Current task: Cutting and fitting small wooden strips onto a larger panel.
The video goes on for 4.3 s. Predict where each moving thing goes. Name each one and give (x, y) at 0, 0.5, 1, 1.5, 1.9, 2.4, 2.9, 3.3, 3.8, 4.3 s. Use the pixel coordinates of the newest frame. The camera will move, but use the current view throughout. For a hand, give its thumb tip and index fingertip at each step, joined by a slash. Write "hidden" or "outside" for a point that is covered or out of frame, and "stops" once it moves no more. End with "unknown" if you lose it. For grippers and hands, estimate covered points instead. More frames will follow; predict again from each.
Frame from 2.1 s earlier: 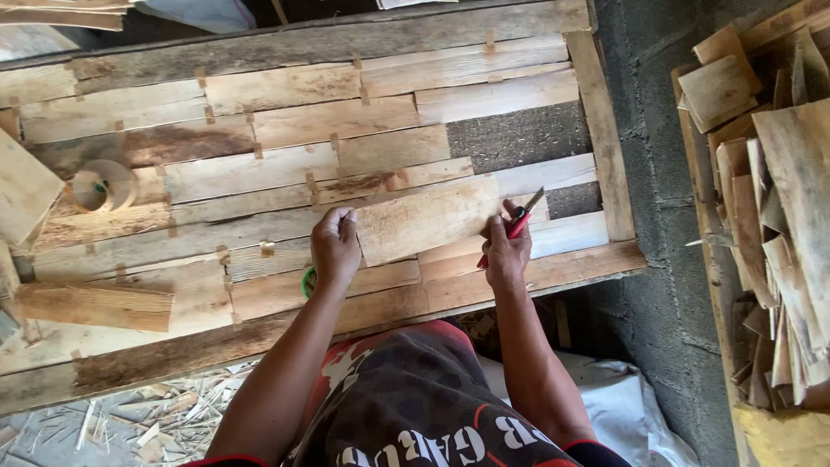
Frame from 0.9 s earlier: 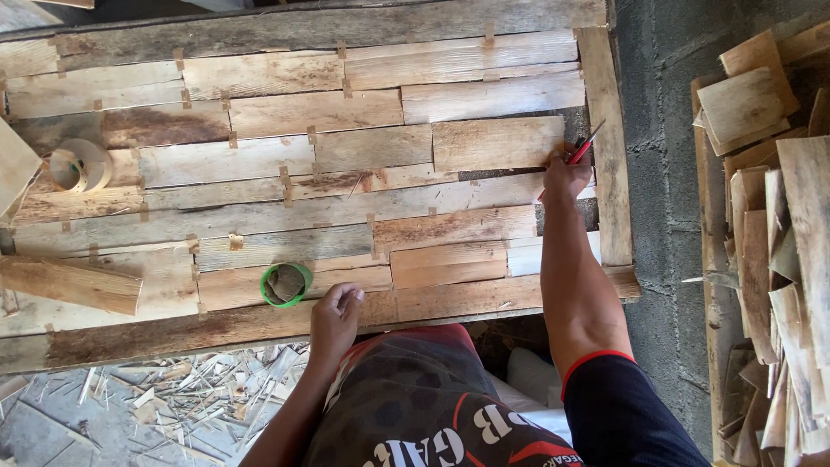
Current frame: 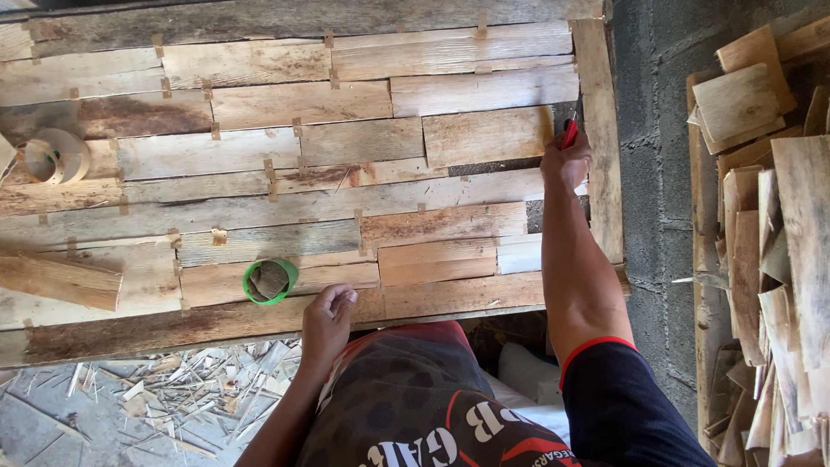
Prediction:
pale rectangular wood veneer strip: (488, 136) (486, 138) (484, 138) (500, 137) (500, 138) (537, 123) (439, 192) (424, 204) (403, 231) (390, 243)
red utility knife: (568, 135) (566, 133) (569, 133) (587, 131) (589, 133) (635, 143) (546, 218) (529, 229) (498, 240) (499, 248)
left hand: (354, 293)/(351, 291) (359, 293)/(357, 291) (378, 273)/(373, 265) (382, 276)/(377, 269) (379, 279)/(375, 273) (382, 274)/(380, 269) (380, 217)/(376, 214) (369, 233)/(364, 234) (352, 262)/(347, 257) (340, 276)/(334, 277)
right hand: (553, 138)/(571, 135) (547, 143)/(561, 139) (547, 140)/(562, 135) (558, 140)/(578, 136) (561, 142)/(580, 137) (607, 141)/(608, 140) (523, 210)/(522, 208) (517, 221)/(514, 219) (486, 235)/(494, 239) (474, 251)/(475, 247)

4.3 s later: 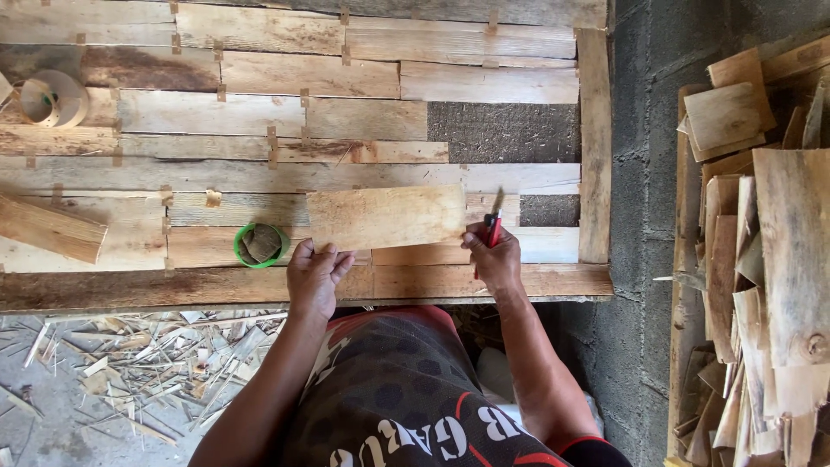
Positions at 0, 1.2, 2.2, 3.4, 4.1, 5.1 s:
pale rectangular wood veneer strip: (386, 218) (488, 169) (491, 127) (488, 128) stops
red utility knife: (492, 233) (557, 201) (559, 136) (562, 129) (555, 117) (474, 135)
left hand: (333, 246)/(327, 245) (403, 197)/(405, 194) (408, 167)/(429, 139) (418, 171)/(428, 139) stops
right hand: (468, 234)/(468, 230) (536, 191)/(546, 186) (538, 136)/(549, 132) (543, 137)/(551, 136) (545, 121)/(564, 108) (471, 134)/(459, 135)

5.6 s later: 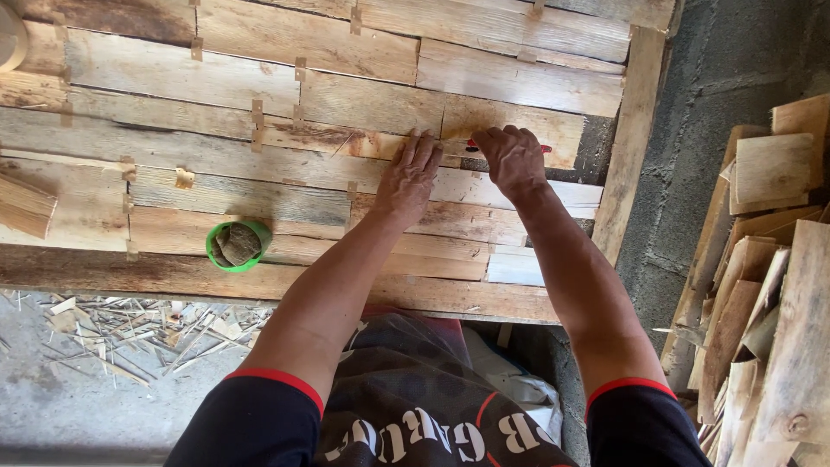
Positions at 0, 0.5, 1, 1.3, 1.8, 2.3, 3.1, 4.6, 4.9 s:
pale rectangular wood veneer strip: (514, 130) (514, 130) (506, 155) (450, 149) (417, 160) (422, 152) stops
red utility knife: (498, 147) (501, 151) (512, 194) (484, 218) (456, 209) (469, 186) (450, 127) stops
left hand: (422, 179)/(439, 143) (428, 183)/(435, 132) (451, 154)/(443, 134) (398, 208)/(391, 198) (385, 237)/(392, 231) (387, 240)/(416, 225) stops
right hand: (492, 144)/(481, 141) (492, 146)/(489, 148) (495, 191)/(491, 188) (459, 224)/(453, 223) (444, 225)/(442, 224) (465, 186)/(462, 188) (454, 138)/(463, 112) (461, 139)/(466, 107) (458, 142)/(457, 113)

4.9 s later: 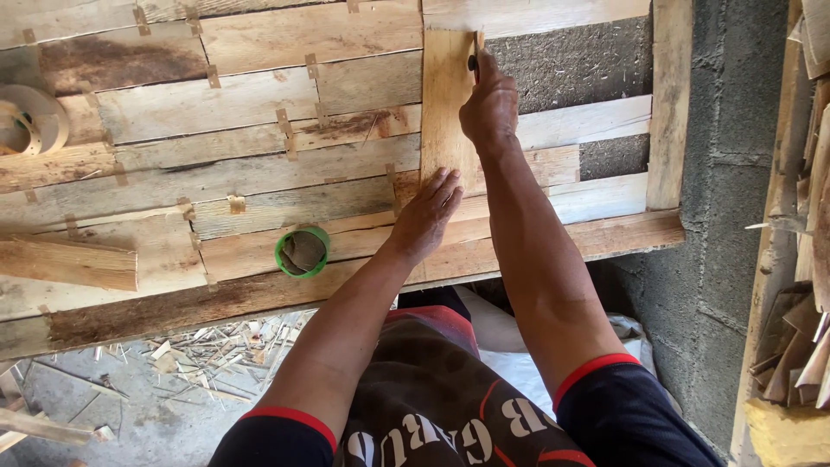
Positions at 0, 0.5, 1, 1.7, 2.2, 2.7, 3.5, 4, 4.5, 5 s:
red utility knife: (476, 71) (473, 73) (473, 79) (476, 94) (474, 106) (472, 142) (470, 188) (466, 203) (480, 223) (485, 166)
right hand: (486, 88)/(478, 56) (485, 93)/(476, 60) (483, 94)/(479, 63) (484, 109)/(477, 86) (482, 128)/(480, 91) (480, 162)/(479, 129) (480, 209)/(479, 184) (472, 229)/(476, 203) (474, 240)/(488, 221) (476, 190)/(486, 187)

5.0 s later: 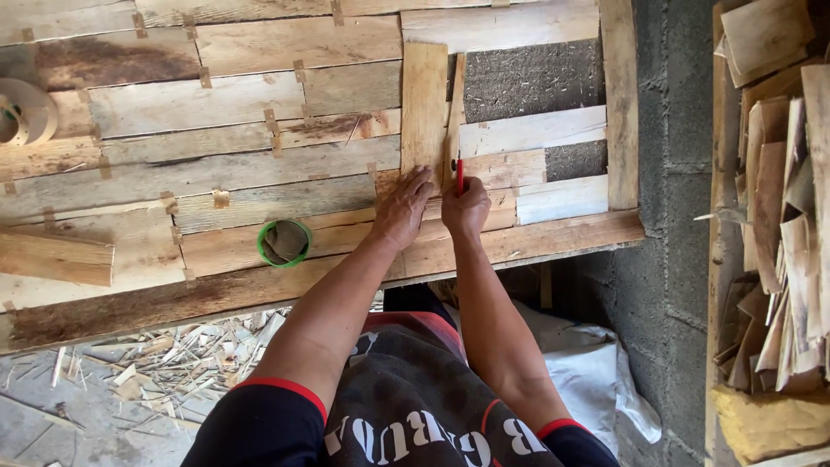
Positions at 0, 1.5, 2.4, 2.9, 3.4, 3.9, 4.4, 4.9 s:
pale rectangular wood veneer strip: (423, 117) (395, 122) (411, 111) (500, 66) (494, 53) stops
red utility knife: (458, 175) (382, 222) (409, 218) stops
thin wood offcut: (455, 110) (200, 365) hidden hidden hidden hidden hidden hidden
left hand: (416, 201)/(430, 184) (209, 352)/(222, 350) (101, 287)/(39, 306) (357, 157)/(330, 125) (405, 117)/(409, 80) (410, 94)/(417, 59) stops
right hand: (450, 185)/(459, 183) (384, 232)/(364, 215) (427, 152)/(389, 142) (472, 100)/(465, 37) (472, 87)/(464, 32) (469, 87)/(459, 30) (473, 94)/(475, 38) (520, 65)/(556, 29)

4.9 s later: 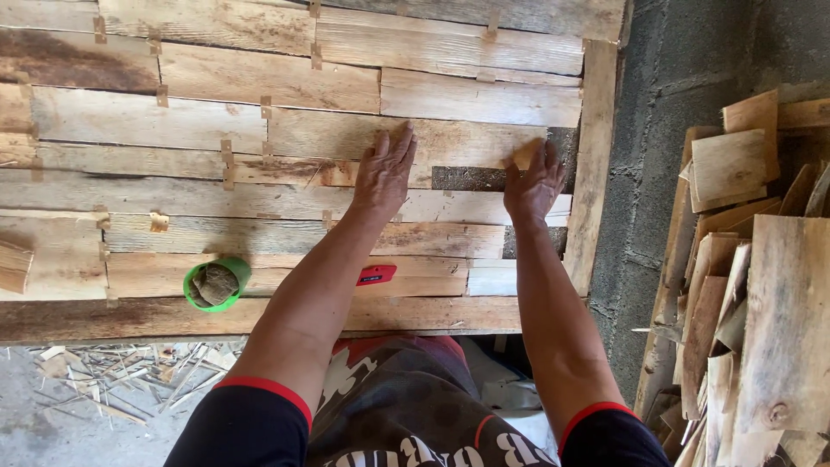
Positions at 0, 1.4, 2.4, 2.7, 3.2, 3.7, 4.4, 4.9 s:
red utility knife: (373, 275) (373, 275) (351, 287) (347, 287) (384, 257) (446, 171) (438, 165) (446, 169)
left hand: (395, 170)/(413, 134) (415, 158)/(404, 156) (412, 132)/(410, 138) (410, 132)/(409, 142) (414, 131)/(412, 141) (408, 140)/(409, 142) stops
right hand: (506, 161)/(545, 137) (507, 169)/(534, 146) (357, 317)/(350, 284) (354, 302)/(348, 274) (414, 262)/(387, 249) (457, 166)/(453, 168) (461, 161)/(451, 162) (467, 161)/(462, 164)

